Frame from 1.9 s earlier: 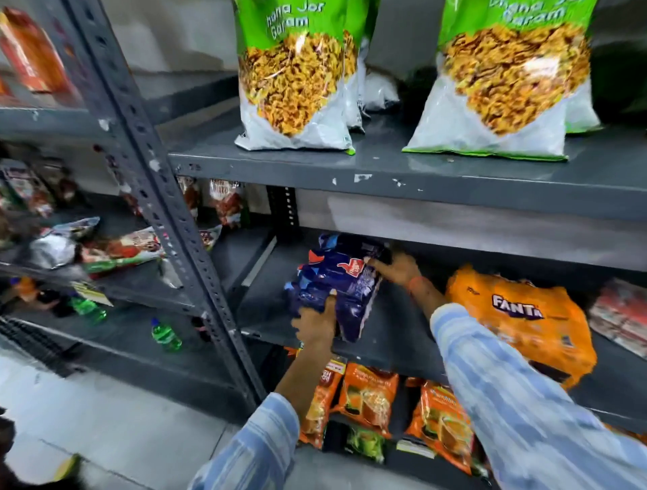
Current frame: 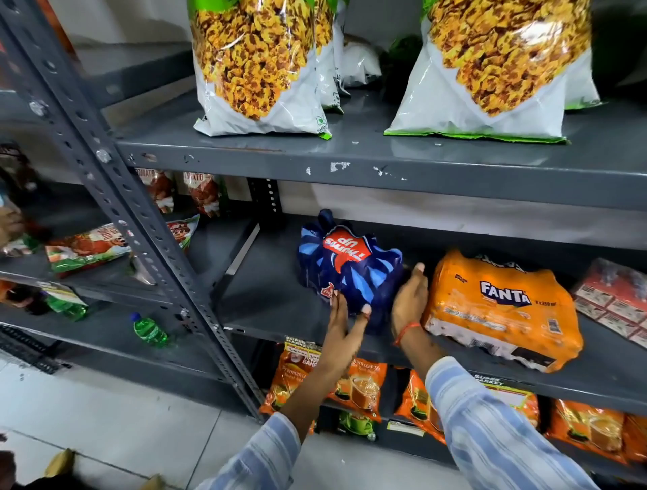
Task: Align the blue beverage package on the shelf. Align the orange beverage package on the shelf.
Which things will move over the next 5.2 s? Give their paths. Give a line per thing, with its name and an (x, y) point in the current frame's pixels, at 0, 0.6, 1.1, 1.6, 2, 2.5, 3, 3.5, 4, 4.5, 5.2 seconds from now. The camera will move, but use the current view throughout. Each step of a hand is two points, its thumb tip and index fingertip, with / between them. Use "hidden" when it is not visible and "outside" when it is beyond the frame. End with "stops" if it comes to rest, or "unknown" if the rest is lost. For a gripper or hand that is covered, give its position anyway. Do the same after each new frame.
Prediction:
blue Thums Up bottle pack: (349, 271) (349, 273) (339, 267) (338, 272) (347, 287) stops
orange Fanta bottle pack: (502, 309) (502, 309) (502, 309) (502, 309) (502, 309) (502, 309) (504, 309) (523, 303) (526, 295) (524, 295) (530, 295)
left hand: (368, 307)/(340, 287) (326, 286)/(303, 286) (332, 287)/(290, 261) (306, 283)/(295, 269) (309, 296)/(303, 287) (333, 291)/(288, 268) (482, 299)/(450, 275) (479, 289)/(446, 283) (498, 315)/(437, 293) (643, 356)/(531, 321) (558, 322)/(447, 289)
right hand: (417, 271)/(402, 272) (395, 300)/(364, 304) (386, 287)/(366, 288) (391, 240)/(373, 251) (415, 268)/(400, 265) (428, 266)/(421, 254) (527, 314)/(545, 314) (552, 322)/(553, 308) (554, 337)/(572, 300) (608, 353)/(596, 357) (565, 316)/(518, 328)

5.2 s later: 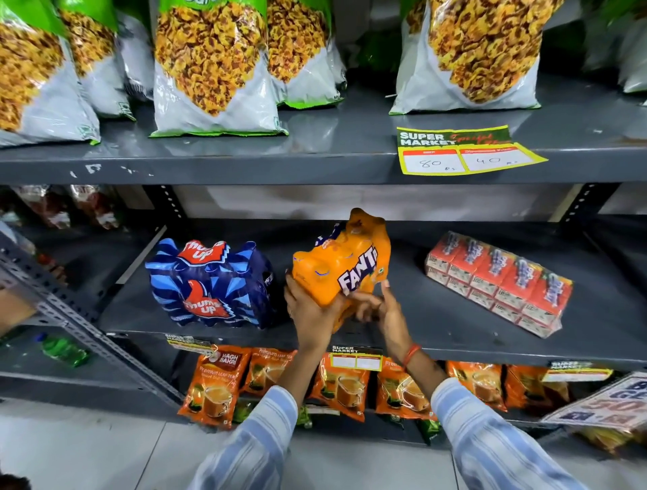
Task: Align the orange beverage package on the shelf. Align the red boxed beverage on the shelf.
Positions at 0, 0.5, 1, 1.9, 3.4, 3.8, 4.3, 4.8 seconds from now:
orange Fanta bottle pack: (344, 268) (340, 278) (335, 285) stops
red Maaza juice carton pack: (498, 283) (498, 283) (498, 283) (498, 283) (458, 295) (458, 297) (465, 287) (453, 291)
left hand: (356, 288)/(290, 272) (314, 294)/(287, 272) (302, 296)/(285, 288) (324, 288)/(282, 264) (439, 320)/(417, 312) (571, 348)/(486, 313) (547, 336)/(487, 306) (500, 335)/(456, 299)
right hand: (382, 283)/(349, 299) (399, 278)/(393, 283) (395, 280)/(389, 286) (406, 281)/(404, 280) (535, 320)/(557, 287) (577, 280)/(537, 290) (563, 308)/(528, 333) (550, 293)/(519, 304)

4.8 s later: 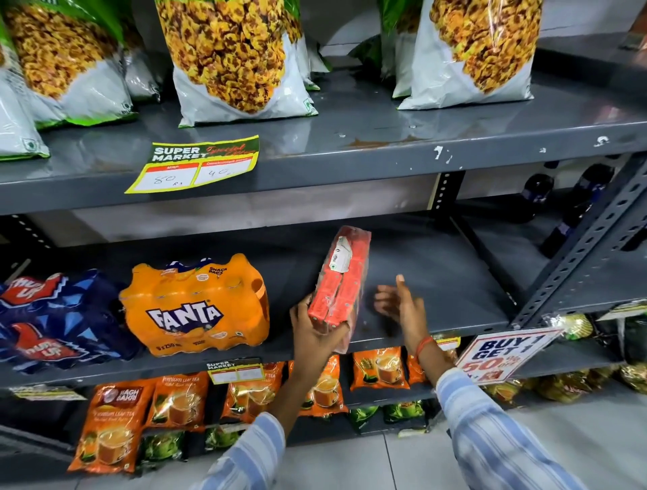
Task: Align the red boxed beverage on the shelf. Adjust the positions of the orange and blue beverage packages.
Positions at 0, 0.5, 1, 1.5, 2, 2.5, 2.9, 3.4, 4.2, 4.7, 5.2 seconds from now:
orange Fanta bottle pack: (195, 306) (195, 306) (195, 306) (195, 306) (195, 306) (195, 306) (195, 306) (195, 306) (194, 306) (234, 302) (235, 305)
red Maaza juice carton pack: (341, 286) (344, 291) (341, 297) (340, 300) (344, 300) (390, 298) (392, 296) (397, 297) (403, 295) stops
left hand: (351, 325)/(318, 296) (298, 322)/(290, 309) (281, 323)/(275, 319) (277, 323)/(271, 320) (287, 325)/(280, 321) (333, 319)/(330, 313) (335, 318)/(335, 317) (330, 316)/(326, 311) (149, 322)/(138, 317) (192, 320)/(182, 321) (194, 320)/(183, 323)
right hand: (397, 277)/(376, 291) (391, 268)/(391, 272) (389, 284)/(397, 285) (387, 286)/(391, 288) (400, 282)/(398, 289) (449, 281)/(444, 289) (452, 281)/(447, 290) (454, 287)/(471, 289) (228, 299)/(253, 287) (275, 295)/(294, 282) (275, 295)/(294, 283)

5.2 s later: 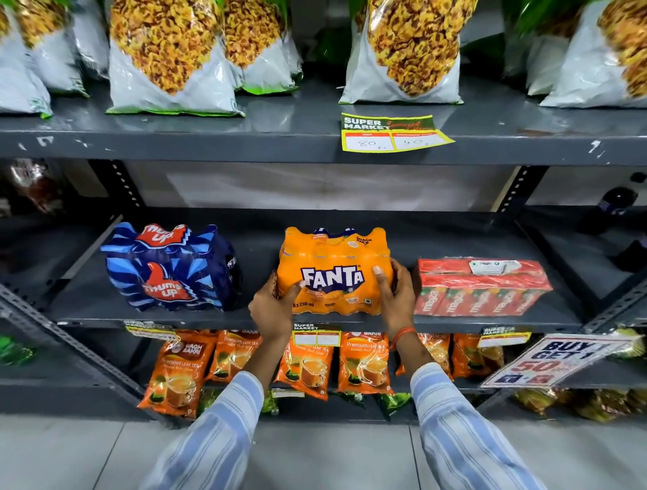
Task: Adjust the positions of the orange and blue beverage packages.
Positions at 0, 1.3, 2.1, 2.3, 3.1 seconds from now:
blue Thums Up bottle pack: (170, 268) (180, 266) (204, 266) (212, 266) (209, 262)
left hand: (302, 279)/(287, 282) (149, 266)/(101, 257) (162, 282)/(138, 268) (166, 281)/(143, 269) (172, 283)/(142, 268)
right hand: (374, 267)/(386, 259) (200, 270)/(224, 253) (221, 273)/(244, 255) (228, 273)/(250, 256) (232, 275)/(256, 257)

